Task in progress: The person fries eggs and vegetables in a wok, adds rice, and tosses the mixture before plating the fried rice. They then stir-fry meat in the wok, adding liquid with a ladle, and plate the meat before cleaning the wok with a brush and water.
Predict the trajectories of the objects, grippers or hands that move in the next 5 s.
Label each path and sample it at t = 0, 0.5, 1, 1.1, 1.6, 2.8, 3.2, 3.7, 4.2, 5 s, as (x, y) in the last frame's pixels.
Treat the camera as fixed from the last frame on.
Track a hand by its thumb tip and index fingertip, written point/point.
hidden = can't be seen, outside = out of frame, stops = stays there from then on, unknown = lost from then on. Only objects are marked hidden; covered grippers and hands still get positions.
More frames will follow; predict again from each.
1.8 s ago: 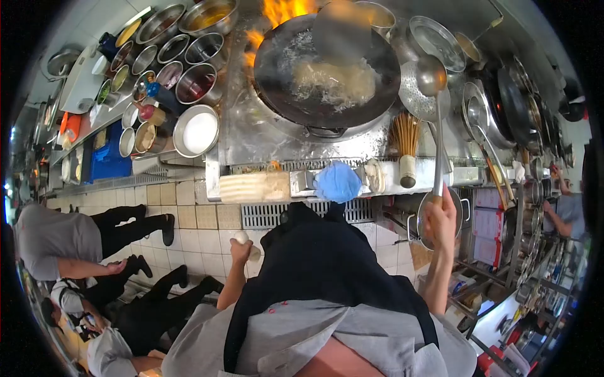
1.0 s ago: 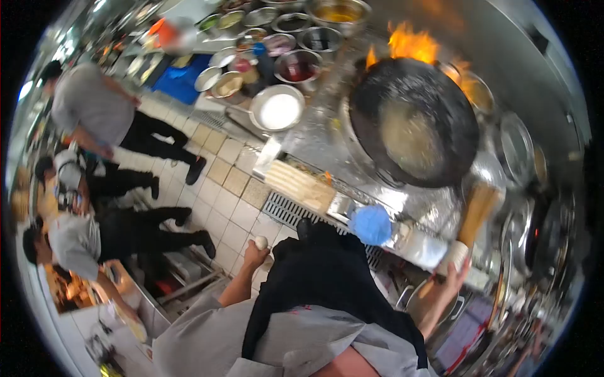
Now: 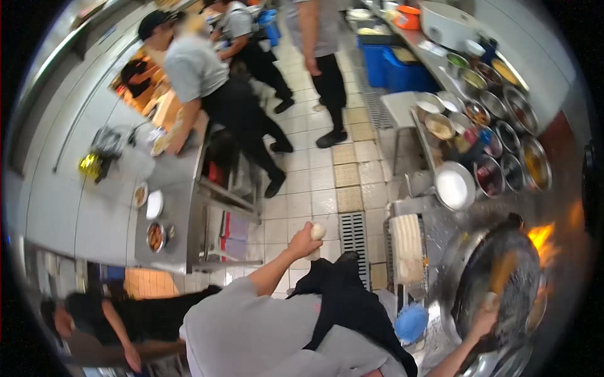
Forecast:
bamboo wok brush: (499, 281) (496, 291) (495, 297) (508, 326) (518, 309) (505, 365) (471, 361) (453, 345) (495, 344) hidden
folded white cloth: (317, 235) (348, 236) (365, 253) (350, 255) (360, 258) (455, 306) (455, 306) (470, 292) (428, 315) (458, 294)
left hand: (318, 241)/(308, 229) (353, 240)/(350, 225) (369, 258)/(370, 241) (360, 258)/(359, 240) (368, 262)/(367, 241) (469, 303)/(460, 306) (463, 303)/(461, 306) (471, 297)/(478, 291) (432, 321)/(447, 303) (462, 295)/(462, 293)
right hand: (489, 305)/(498, 302) (485, 317)/(493, 315) (484, 324)/(492, 321) (500, 335)/(505, 335) (504, 322)/(511, 323) outside outside (416, 367)/(428, 366) (458, 366)/(467, 365) unknown

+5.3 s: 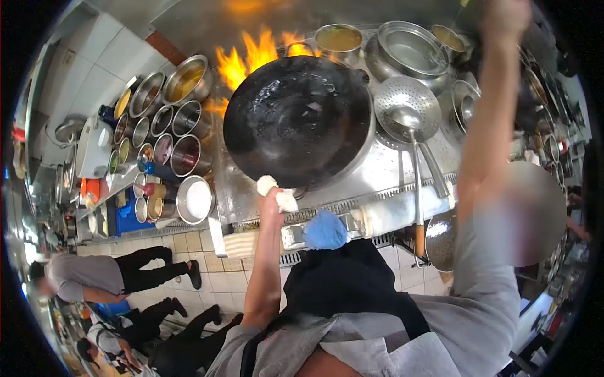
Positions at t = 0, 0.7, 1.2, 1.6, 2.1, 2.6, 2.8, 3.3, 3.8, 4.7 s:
bamboo wok brush: hidden (319, 81) (321, 84) (387, 69) (397, 187) (391, 183) stops
folded white cloth: (277, 193) (277, 192) (269, 214) (261, 272) (240, 224) (242, 260) (260, 256) (387, 337) (384, 376) (260, 287)
small steel mixing bowl: hidden hidden hidden hidden hidden hidden hidden outside outside (365, 318)
left hand: (278, 187)/(276, 184) (279, 188)/(275, 181) (267, 206)/(268, 203) (262, 266)/(256, 260) (247, 224)/(241, 208) (249, 260)/(245, 244) (270, 257)/(267, 239) (391, 343)/(403, 329) outside/(399, 372) (269, 292)/(266, 275)

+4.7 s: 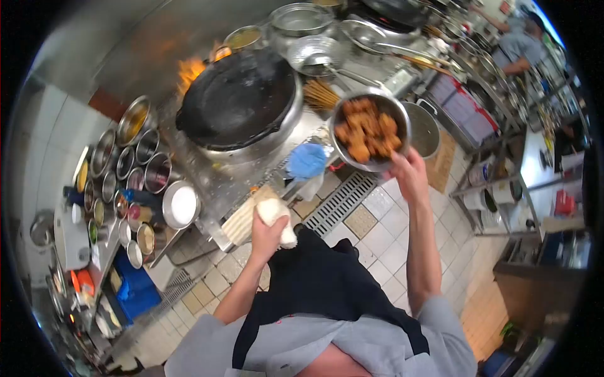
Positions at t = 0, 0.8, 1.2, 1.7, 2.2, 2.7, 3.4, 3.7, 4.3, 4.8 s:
long steel ladle with wooden grip: (342, 83) (342, 83) (342, 83) (342, 83) (342, 83) (341, 71) (143, 131) (158, 110) (179, 137) (96, 186)
folded white cloth: (276, 220) (240, 208) (277, 177) (295, 180) (254, 181) (237, 243) (163, 275) (164, 285) (160, 272) (172, 295)
small steel mixing bowl: (370, 130) (314, 81) (437, 311) (442, 376) hidden hidden hidden hidden hidden hidden
left hand: (286, 217)/(274, 204) (245, 204)/(238, 197) (284, 176)/(284, 163) (302, 177)/(302, 163) (259, 175)/(247, 169) (240, 234)/(228, 235) (163, 269)/(158, 270) (162, 279)/(160, 280) (159, 266)/(157, 267) (171, 290)/(169, 293)
right hand: (395, 156)/(391, 153) (339, 102)/(341, 113) (424, 318)/(421, 316) (432, 316)/(427, 312) (400, 121)/(403, 119) (369, 103)/(367, 90) (145, 148)/(146, 144) (155, 133)/(152, 132) (185, 185)/(187, 166) (95, 201)/(96, 198)

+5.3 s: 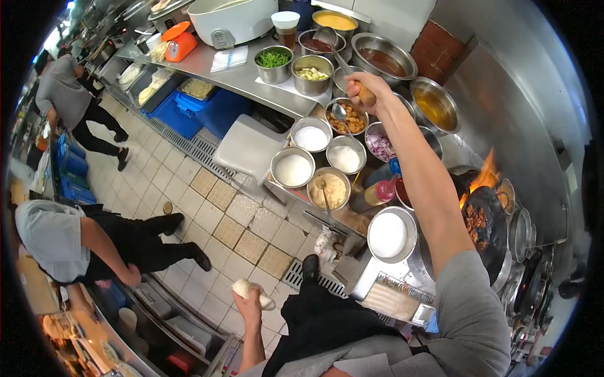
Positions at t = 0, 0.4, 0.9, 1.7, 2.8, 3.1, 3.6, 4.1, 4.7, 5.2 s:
large black wok: (485, 231) (485, 231) (485, 231) (485, 231) (476, 264) (479, 258) (479, 244) stops
long steel ladle with wooden grip: (343, 64) (352, 60) (409, 89) (497, 298) (493, 315) (489, 326) (518, 288) (523, 286) (437, 291) (421, 301)
folded white cloth: (251, 293) (255, 290) (263, 291) (442, 312) (448, 319) (461, 307) (455, 291) (411, 315) (388, 278) (388, 274)
left hand: (255, 288)/(244, 282) (260, 286)/(248, 280) (268, 287)/(255, 280) (449, 309)/(445, 302) (454, 313)/(455, 310) (465, 302)/(466, 303) (460, 287)/(459, 286) (419, 311)/(414, 304) (393, 276)/(390, 270) (394, 271)/(390, 262)
right hand: (346, 77)/(352, 80) (361, 68)/(368, 75) (433, 119)/(417, 108) (475, 328)/(481, 317) (476, 351)/(485, 337) (479, 356)/(485, 344) (508, 304)/(512, 298) (507, 306)/(513, 298) (439, 340)/(445, 319) (430, 350)/(433, 327)

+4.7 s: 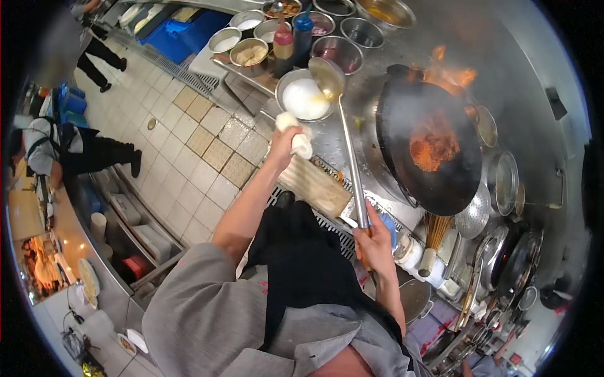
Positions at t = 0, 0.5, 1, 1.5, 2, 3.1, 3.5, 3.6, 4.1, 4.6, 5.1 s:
large black wok: (434, 148) (434, 148) (434, 148) (434, 148) (434, 149) (434, 167) (435, 162) (433, 162) (422, 177) (427, 179) (430, 172)
long steel ladle with wooden grip: (349, 151) (323, 155) (340, 150) (467, 203) (477, 217) (452, 239) (454, 237) (456, 235) (453, 238) (454, 240) (464, 247)
folded white cloth: (294, 134) (295, 129) (290, 138) (365, 187) (401, 187) (407, 203) (414, 202) (394, 215) (372, 231) (388, 228) (403, 212)
left hand: (299, 129)/(299, 126) (301, 125)/(299, 117) (293, 134)/(294, 130) (374, 180)/(373, 181) (411, 176)/(409, 182) (409, 197)/(411, 203) (416, 198)/(419, 203) (401, 209)/(404, 210) (390, 216)/(391, 219) (402, 217)/(403, 220) (406, 204)/(408, 210)
right hand: (355, 230)/(366, 202) (336, 236)/(344, 203) (374, 231)/(365, 205) (437, 271)/(455, 244) (428, 283)/(449, 261) (399, 293)/(420, 280) (398, 292)/(417, 278) (398, 289)/(418, 277) (398, 290)/(419, 279) (397, 292)/(419, 281) (406, 294)/(426, 281)

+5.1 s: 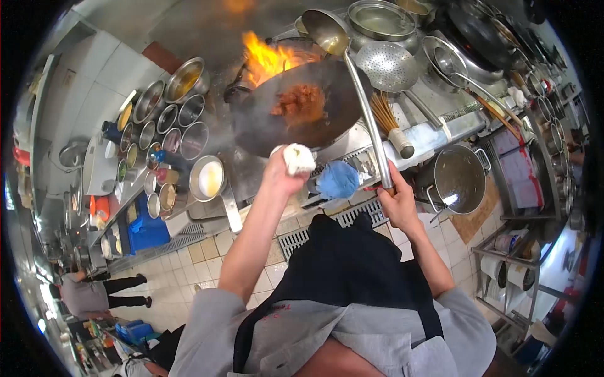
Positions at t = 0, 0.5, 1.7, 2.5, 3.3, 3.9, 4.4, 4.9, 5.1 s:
large black wok: (300, 109) (302, 103) (299, 123) (354, 210) outside outside outside stops
long steel ladle with wooden grip: (363, 104) (365, 109) (344, 154) (336, 308) outside outside outside outside outside
folded white cloth: (295, 158) (304, 168) (275, 203) (256, 213) outside outside outside outside outside
left hand: (289, 153)/(295, 153) (301, 160)/(306, 157) (277, 191)/(274, 191) (260, 206)/(265, 204) outside outside outside outside outside
right hand: (383, 192)/(386, 162) (387, 197)/(388, 167) (379, 211)/(364, 185) (295, 338)/(318, 310) outside outside outside outside outside

